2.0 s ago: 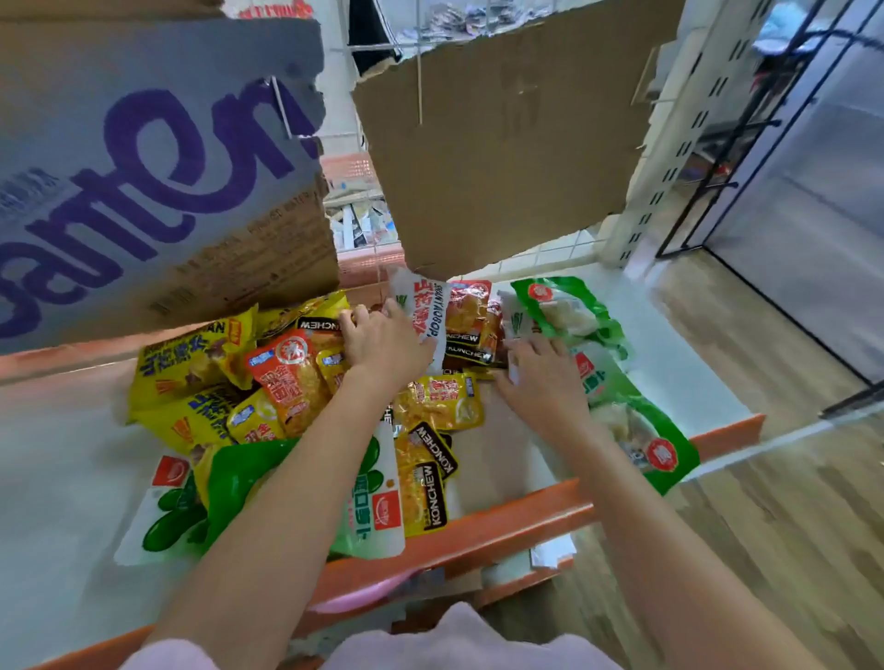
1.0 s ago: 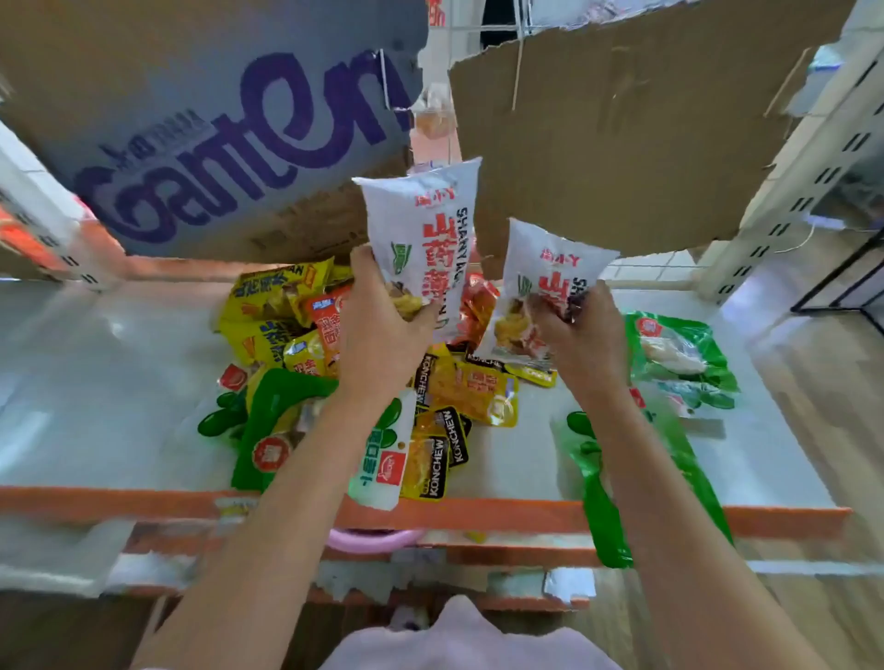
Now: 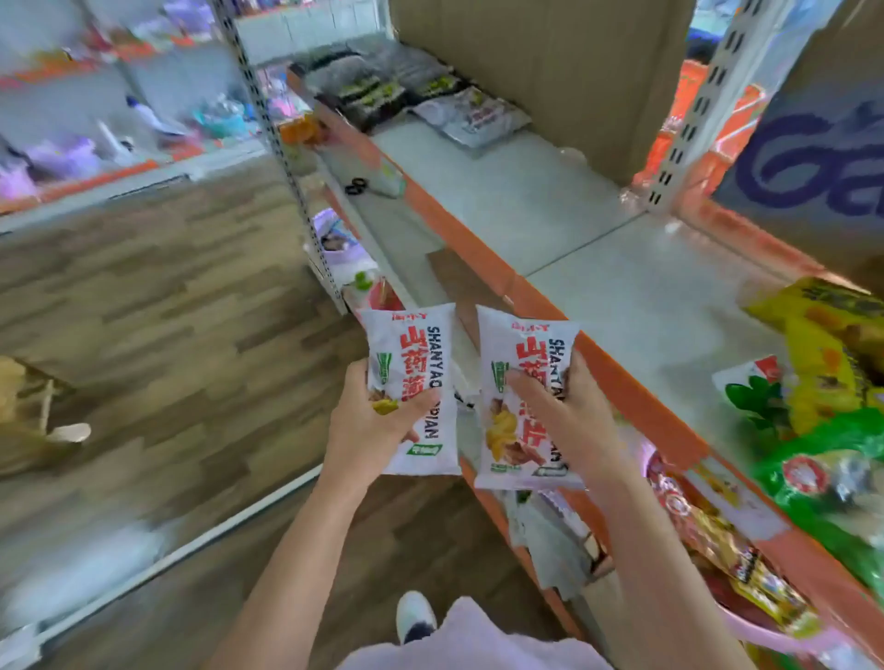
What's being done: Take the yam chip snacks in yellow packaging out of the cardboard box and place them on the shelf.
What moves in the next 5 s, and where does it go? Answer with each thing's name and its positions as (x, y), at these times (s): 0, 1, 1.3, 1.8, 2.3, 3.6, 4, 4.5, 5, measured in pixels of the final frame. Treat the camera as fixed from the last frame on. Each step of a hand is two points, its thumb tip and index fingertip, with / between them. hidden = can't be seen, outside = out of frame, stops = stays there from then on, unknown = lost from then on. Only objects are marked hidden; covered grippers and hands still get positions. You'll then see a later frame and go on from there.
white yam chip bag: (412, 387) (333, 223) (319, 173) (359, 137) (408, 126) (401, 125) stops
white yam chip bag: (526, 398) (393, 213) (374, 183) (400, 154) (433, 147) stops
left hand: (439, 388)/(402, 369) (342, 212)/(326, 206) (324, 164)/(317, 156) (362, 129)/(357, 125) (391, 121)/(411, 104) (404, 182)/(413, 191) (452, 288)/(465, 295) (584, 363)/(597, 373) (748, 392)/(748, 397)
right hand: (509, 368)/(528, 350) (379, 200)/(390, 188) (371, 159)/(387, 157) (401, 126)/(421, 131) (434, 128)/(470, 120) (413, 216)/(438, 212) (444, 332)/(464, 339) (559, 429)/(585, 438) (763, 486)/(809, 495)

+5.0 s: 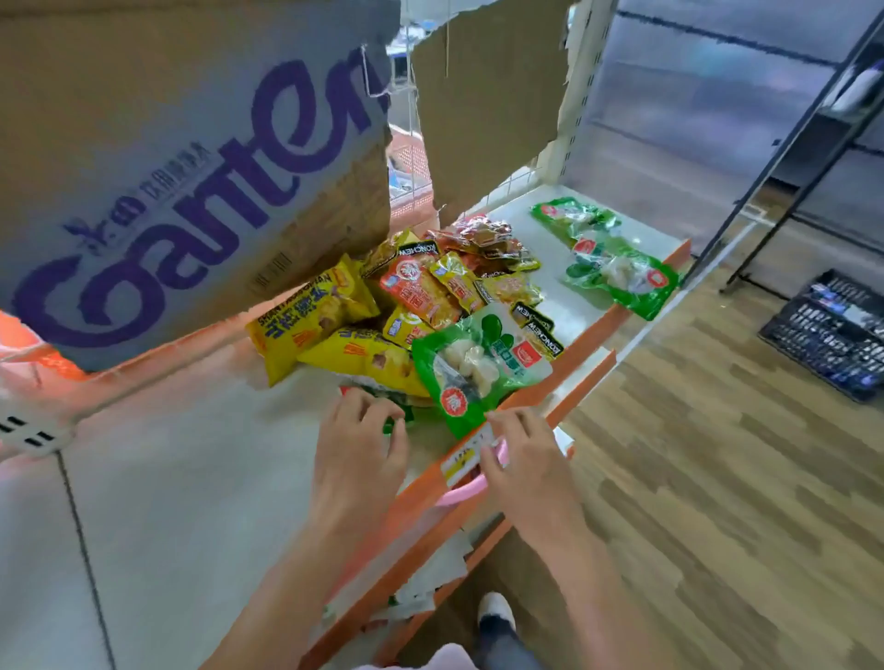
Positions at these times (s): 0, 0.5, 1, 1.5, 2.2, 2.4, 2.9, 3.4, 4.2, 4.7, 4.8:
yellow yam chip bag: (312, 316) (312, 316) (312, 316) (312, 316) (328, 297) (332, 300) (253, 393) (286, 513) outside hidden hidden
yellow yam chip bag: (366, 359) (366, 359) (379, 362) (378, 364) (372, 369) (375, 370) (373, 370) (392, 436) outside hidden hidden
green pickled radish pouch: (478, 365) (479, 358) (516, 338) (528, 328) stops
left hand: (395, 421)/(395, 420) (418, 367)/(401, 357) (402, 380)/(376, 349) (390, 392)/(319, 356) (296, 298)/(278, 275) (314, 313)/(295, 275) (279, 369)/(237, 393) (325, 480)/(280, 501) outside unknown
right hand: (482, 436)/(482, 405) (451, 389)/(462, 337) (495, 371)/(488, 326) (430, 335)/(417, 328) (370, 368)/(391, 348) (370, 368)/(388, 346) (376, 370)/(386, 348) (378, 449)/(376, 420) outside unknown

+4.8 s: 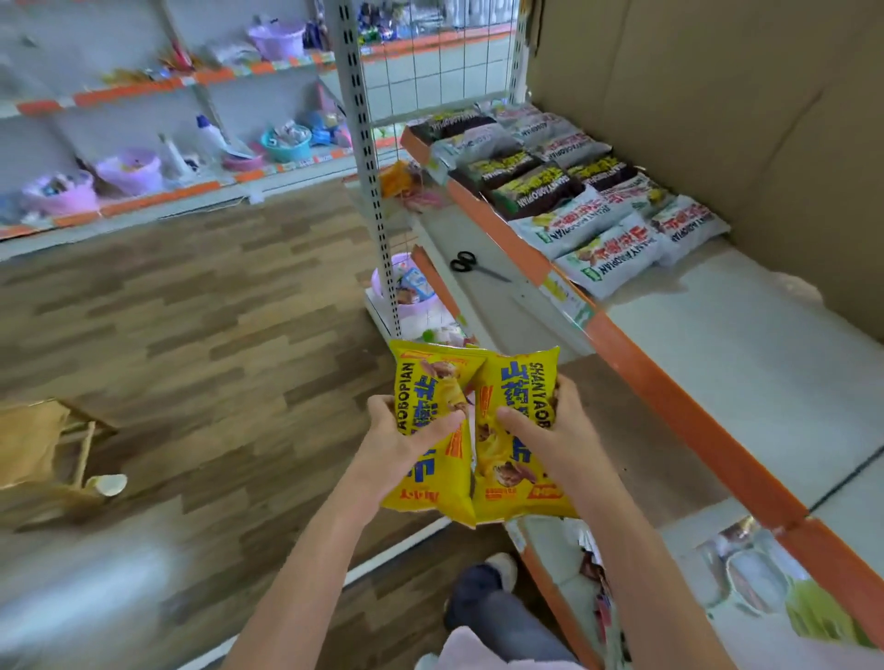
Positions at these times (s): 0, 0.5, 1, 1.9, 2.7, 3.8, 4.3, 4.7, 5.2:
yellow yam chip bag: (434, 428) (544, 299) (702, 337) (713, 290) (720, 248) hidden hidden hidden hidden
yellow yam chip bag: (519, 435) (611, 327) (777, 410) (749, 349) (769, 293) (777, 300) stops
left hand: (457, 410)/(413, 400) (571, 313)/(531, 285) (696, 315)/(738, 323) (699, 332)/(725, 297) (726, 286)/(759, 252) outside outside outside outside
right hand: (497, 405)/(528, 383) (605, 294)/(635, 280) (793, 375)/(811, 389) (736, 350)/(803, 328) (750, 293)/(797, 291) outside outside outside outside

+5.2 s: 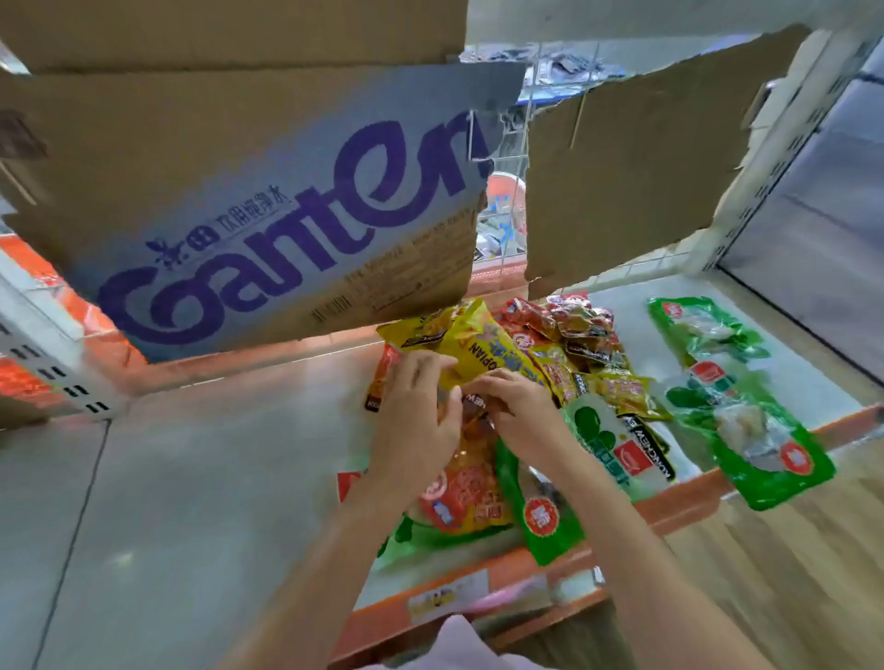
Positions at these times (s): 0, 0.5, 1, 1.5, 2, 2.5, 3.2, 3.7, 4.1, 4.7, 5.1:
yellow yam chip bag: (418, 329) (415, 335) (395, 360) (298, 510) outside outside outside outside outside outside outside
yellow yam chip bag: (486, 348) (489, 355) (487, 317) (377, 429) outside outside outside outside outside outside outside
left hand: (453, 386)/(451, 365) (457, 357)/(446, 358) (390, 351)/(386, 350) (300, 544)/(267, 514) outside outside outside outside outside outside outside
right hand: (490, 400)/(459, 384) (496, 367)/(514, 330) (485, 329)/(509, 292) (355, 430)/(378, 400) outside outside outside outside outside outside outside

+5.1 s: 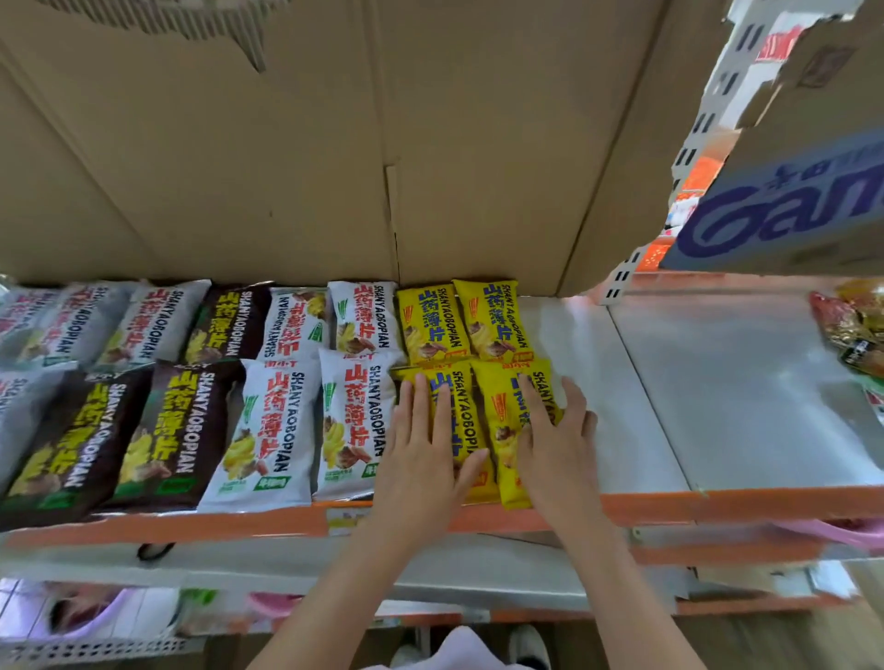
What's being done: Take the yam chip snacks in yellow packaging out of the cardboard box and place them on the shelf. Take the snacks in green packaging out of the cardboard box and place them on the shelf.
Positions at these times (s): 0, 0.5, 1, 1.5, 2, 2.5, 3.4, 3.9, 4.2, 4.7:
left hand: (485, 435)/(439, 396) (498, 453)/(444, 374) (669, 535)/(650, 517) outside outside outside outside outside outside/(883, 376) outside
right hand: (525, 422)/(524, 371) (494, 418)/(514, 374) (689, 536)/(677, 514) outside outside outside outside outside outside outside

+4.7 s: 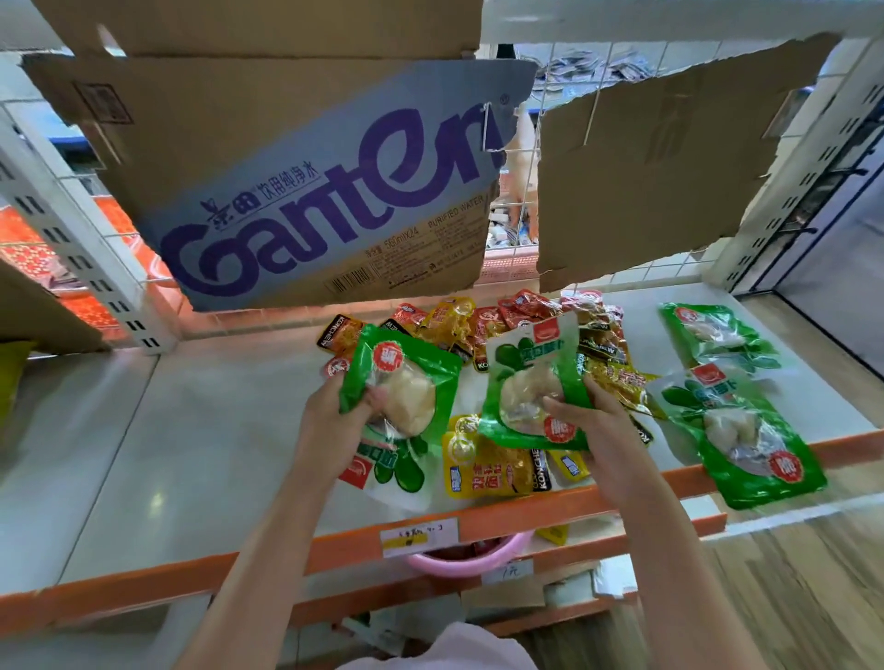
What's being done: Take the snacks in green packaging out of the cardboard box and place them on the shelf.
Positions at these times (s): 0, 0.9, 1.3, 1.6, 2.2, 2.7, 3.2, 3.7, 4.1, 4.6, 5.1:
green pickled radish pouch: (394, 412) (384, 468) (339, 647) (234, 626) (66, 571) (110, 548) (85, 514) (107, 425) (121, 404) (109, 422) (109, 422)
green pickled radish pouch: (536, 384) (492, 457) (387, 515) (273, 529) (145, 566) (161, 507) (158, 484) (143, 406) (146, 394) (142, 404) (142, 404)
left hand: (385, 384)/(386, 381) (376, 449)/(372, 439) (345, 583)/(329, 560) (180, 609)/(176, 600) outside (13, 524)/outside (75, 542)/(87, 508) (62, 446)/(76, 394) (52, 437)/(84, 389) (80, 510)/(109, 508) (385, 590)/(388, 581)
right hand: (537, 409)/(538, 379) (502, 453)/(490, 420) (376, 504)/(366, 470) (275, 515)/(271, 483) (158, 533)/(172, 512) (169, 492)/(188, 448) (167, 517)/(156, 481) (155, 438)/(148, 415) (161, 436)/(150, 403) (211, 521)/(214, 502) outside/(508, 643)

